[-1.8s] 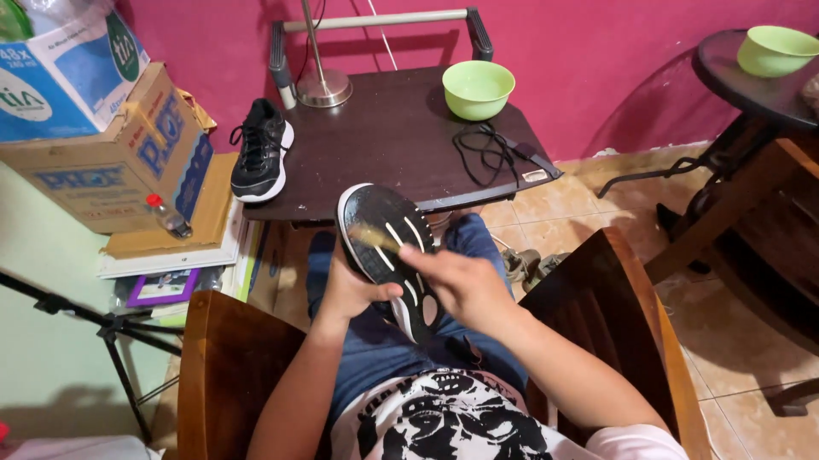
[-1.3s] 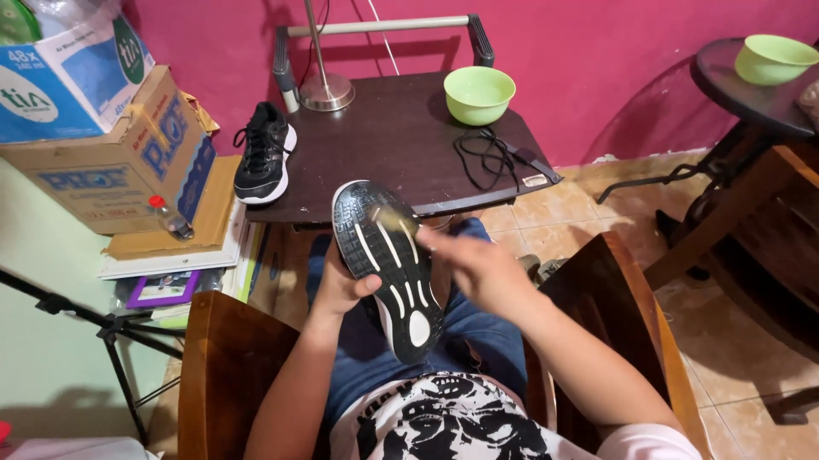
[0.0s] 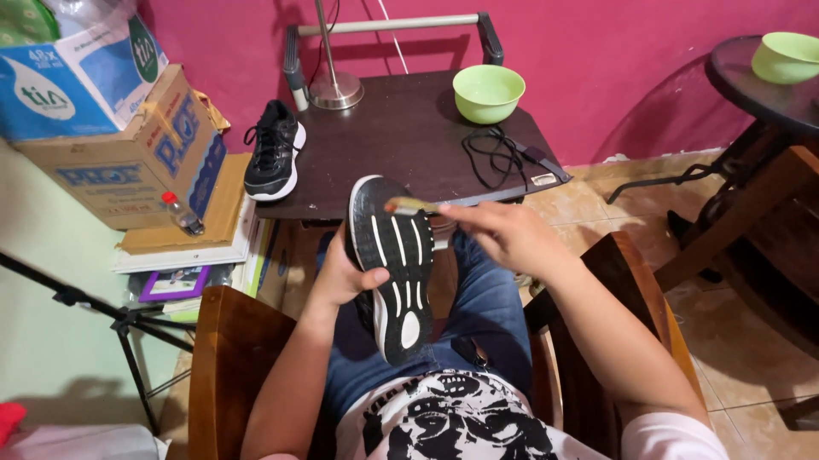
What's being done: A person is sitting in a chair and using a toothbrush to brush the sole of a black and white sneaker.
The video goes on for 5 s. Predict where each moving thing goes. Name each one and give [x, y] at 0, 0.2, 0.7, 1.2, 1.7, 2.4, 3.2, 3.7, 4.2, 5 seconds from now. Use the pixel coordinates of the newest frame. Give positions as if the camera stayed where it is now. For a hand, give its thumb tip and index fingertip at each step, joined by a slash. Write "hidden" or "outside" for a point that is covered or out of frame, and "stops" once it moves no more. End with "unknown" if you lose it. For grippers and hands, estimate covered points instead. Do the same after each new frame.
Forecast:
black and white sneaker: [394, 267] [395, 258] [392, 271] [396, 272] [396, 273] [403, 268] [388, 267] [400, 261] [401, 254] [387, 248]
yellowish toothbrush: [433, 208] [411, 214] [428, 198] [437, 197] [428, 218] [415, 213] [443, 198] [423, 203] [408, 198] [455, 197]
left hand: [397, 279]/[378, 215] [406, 270]/[380, 207] [395, 280]/[380, 217] [398, 274]/[387, 215] [400, 276]/[390, 215] [408, 277]/[393, 219] [389, 281]/[378, 211] [398, 270]/[387, 206] [405, 262]/[388, 207] [388, 252]/[372, 192]
right hand: [468, 227]/[439, 211] [444, 237]/[420, 219] [467, 217]/[439, 206] [478, 217]/[447, 204] [464, 229]/[439, 221] [449, 222]/[427, 215] [467, 212]/[450, 202] [454, 214]/[434, 204] [445, 205]/[421, 201] [480, 204]/[464, 200]

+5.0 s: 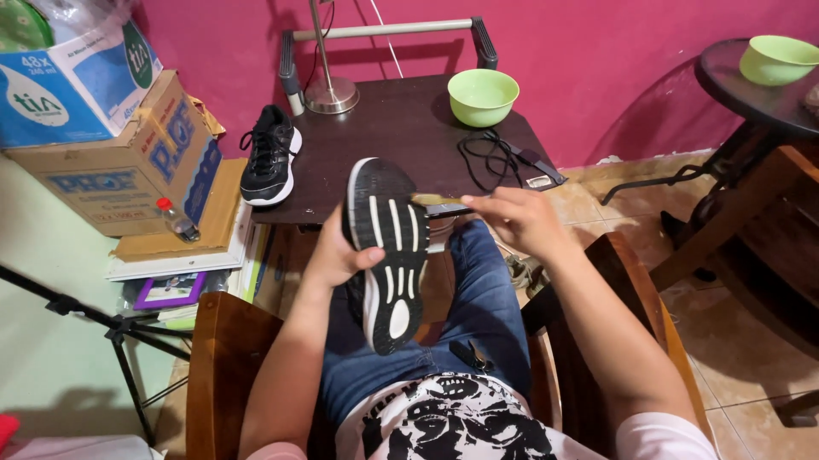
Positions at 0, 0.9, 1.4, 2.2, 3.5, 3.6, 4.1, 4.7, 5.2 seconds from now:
black and white sneaker: [388, 253] [387, 238] [378, 238] [410, 235] [375, 231] [392, 233] [402, 226] [394, 220] [391, 215]
yellowish toothbrush: [456, 201] [462, 191] [448, 190] [418, 205] [438, 196] [419, 202] [425, 199] [408, 190] [412, 190]
left hand: [389, 257]/[372, 198] [388, 233]/[372, 177] [380, 238]/[363, 179] [413, 236]/[394, 183] [366, 242]/[347, 168] [390, 243]/[369, 170] [400, 234]/[380, 163] [394, 220]/[373, 160] [385, 213]/[364, 157]
right hand: [480, 208]/[465, 204] [487, 201]/[471, 195] [473, 201]/[458, 192] [451, 207]/[430, 207] [469, 202]/[453, 198] [453, 207]/[436, 202] [457, 205]/[441, 201] [444, 194]/[426, 191] [445, 196]/[423, 190]

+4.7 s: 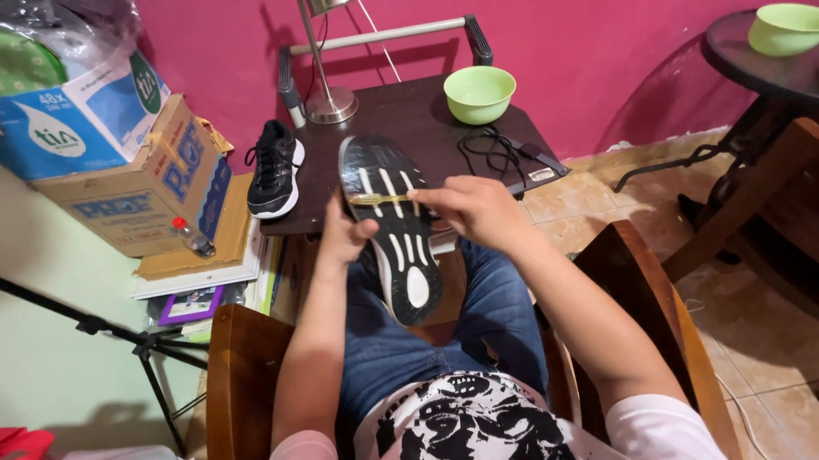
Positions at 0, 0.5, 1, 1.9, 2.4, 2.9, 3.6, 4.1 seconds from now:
black and white sneaker: [390, 227] [387, 223] [387, 215] [381, 222] [386, 215] [379, 214] [376, 213] [367, 221]
yellowish toothbrush: [399, 198] [404, 198] [407, 198] [410, 211] [406, 208] [404, 211] [423, 207] [416, 201]
left hand: [389, 228]/[366, 170] [380, 221]/[358, 168] [377, 220]/[352, 155] [378, 231]/[351, 168] [376, 227]/[349, 163] [365, 230]/[340, 163] [362, 233]/[334, 159] [357, 231]/[331, 167]
right hand: [435, 200]/[416, 198] [437, 201]/[414, 197] [434, 203]/[416, 197] [437, 217]/[420, 210] [432, 208]/[414, 205] [431, 211]/[411, 208] [451, 210]/[436, 205] [448, 201]/[430, 197]

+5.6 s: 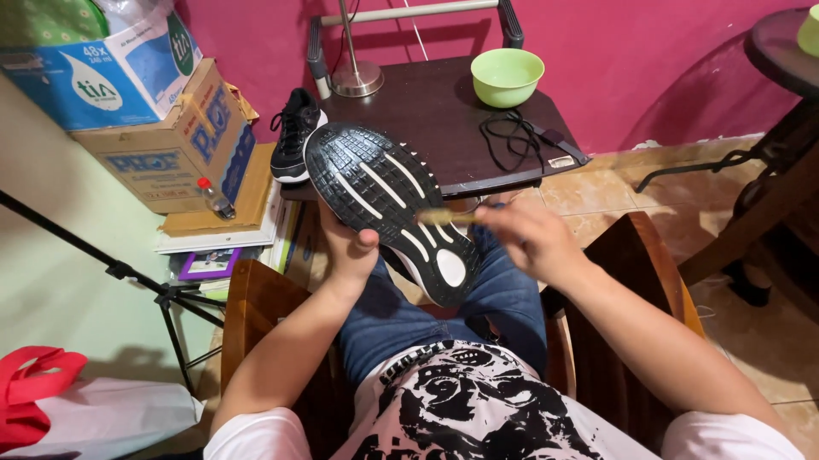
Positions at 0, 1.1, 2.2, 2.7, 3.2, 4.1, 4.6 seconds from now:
black and white sneaker: [390, 210] [381, 205] [386, 207] [390, 207] [384, 200] [374, 201] [375, 205]
yellowish toothbrush: [463, 217] [451, 188] [466, 169] [432, 211] [438, 190] [452, 226] [453, 224]
left hand: [380, 241]/[336, 164] [369, 238]/[322, 158] [367, 228]/[325, 154] [379, 240]/[331, 153] [376, 222]/[323, 153] [327, 216]/[306, 162] [339, 223]/[317, 159]
right hand: [499, 225]/[479, 215] [474, 181]/[468, 171] [487, 155]/[492, 161] [449, 193]/[462, 198] [459, 178]/[475, 184] [468, 202]/[472, 201] [469, 200]/[472, 202]

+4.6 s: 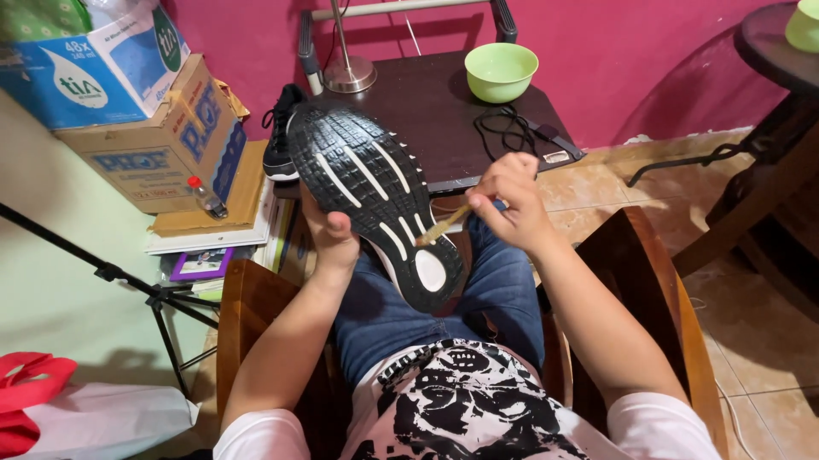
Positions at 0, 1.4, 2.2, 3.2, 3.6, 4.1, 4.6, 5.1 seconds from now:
black and white sneaker: [374, 202] [373, 188] [437, 165] [431, 163] [442, 169] [438, 163] [433, 172] [434, 173]
yellowish toothbrush: [453, 220] [496, 192] [526, 241] [443, 219] [463, 179] [462, 209] [482, 188] [470, 230]
left hand: [337, 220]/[313, 155] [366, 213]/[300, 153] [464, 284]/[391, 208] [407, 261]/[382, 200] [422, 266]/[385, 202] [424, 259]/[391, 204] [419, 259]/[385, 205] [406, 252]/[387, 207]
right hand: [468, 196]/[471, 198] [488, 218]/[473, 201] [439, 279]/[493, 258] [486, 214]/[460, 212] [501, 189]/[481, 178] [504, 224]/[479, 210] [521, 204]/[500, 193] [502, 230]/[485, 229]

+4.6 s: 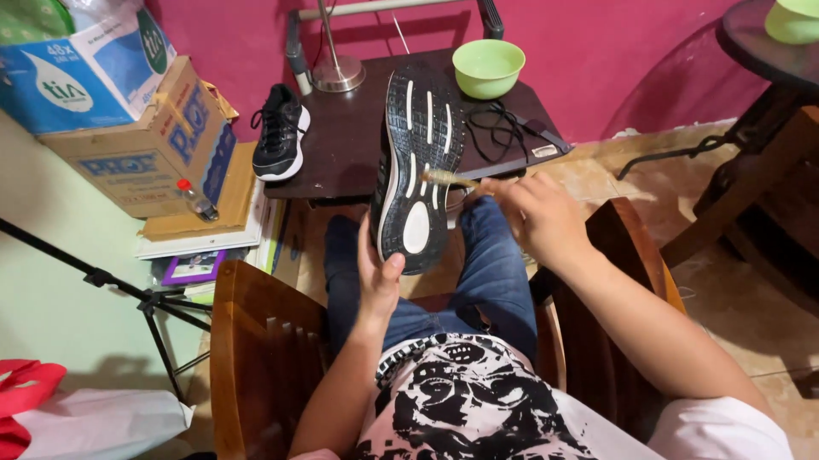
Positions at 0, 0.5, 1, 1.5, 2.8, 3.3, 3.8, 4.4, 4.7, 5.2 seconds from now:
black and white sneaker: [417, 169] [419, 169] [416, 170] [413, 170] [422, 172] [431, 174] [437, 181] [393, 173] [377, 177] [358, 174]
yellowish toothbrush: [466, 183] [455, 225] [476, 184] [449, 229] [465, 195] [472, 177] [444, 221] [458, 196] [444, 227] [427, 255]
left hand: [405, 255]/[372, 202] [393, 249]/[374, 204] [380, 241]/[381, 204] [395, 241]/[372, 204] [401, 251]/[380, 206] [422, 264]/[385, 205] [420, 255]/[391, 215] [381, 241]/[362, 214] [374, 239]/[358, 215] [369, 243]/[346, 224]
right hand: [504, 198]/[484, 187] [486, 224]/[470, 224] [505, 203]/[488, 187] [490, 226]/[465, 225] [498, 205]/[481, 199] [497, 201]/[486, 192] [479, 237]/[458, 224] [485, 214]/[469, 202] [478, 240]/[457, 229] [458, 264]/[441, 257]

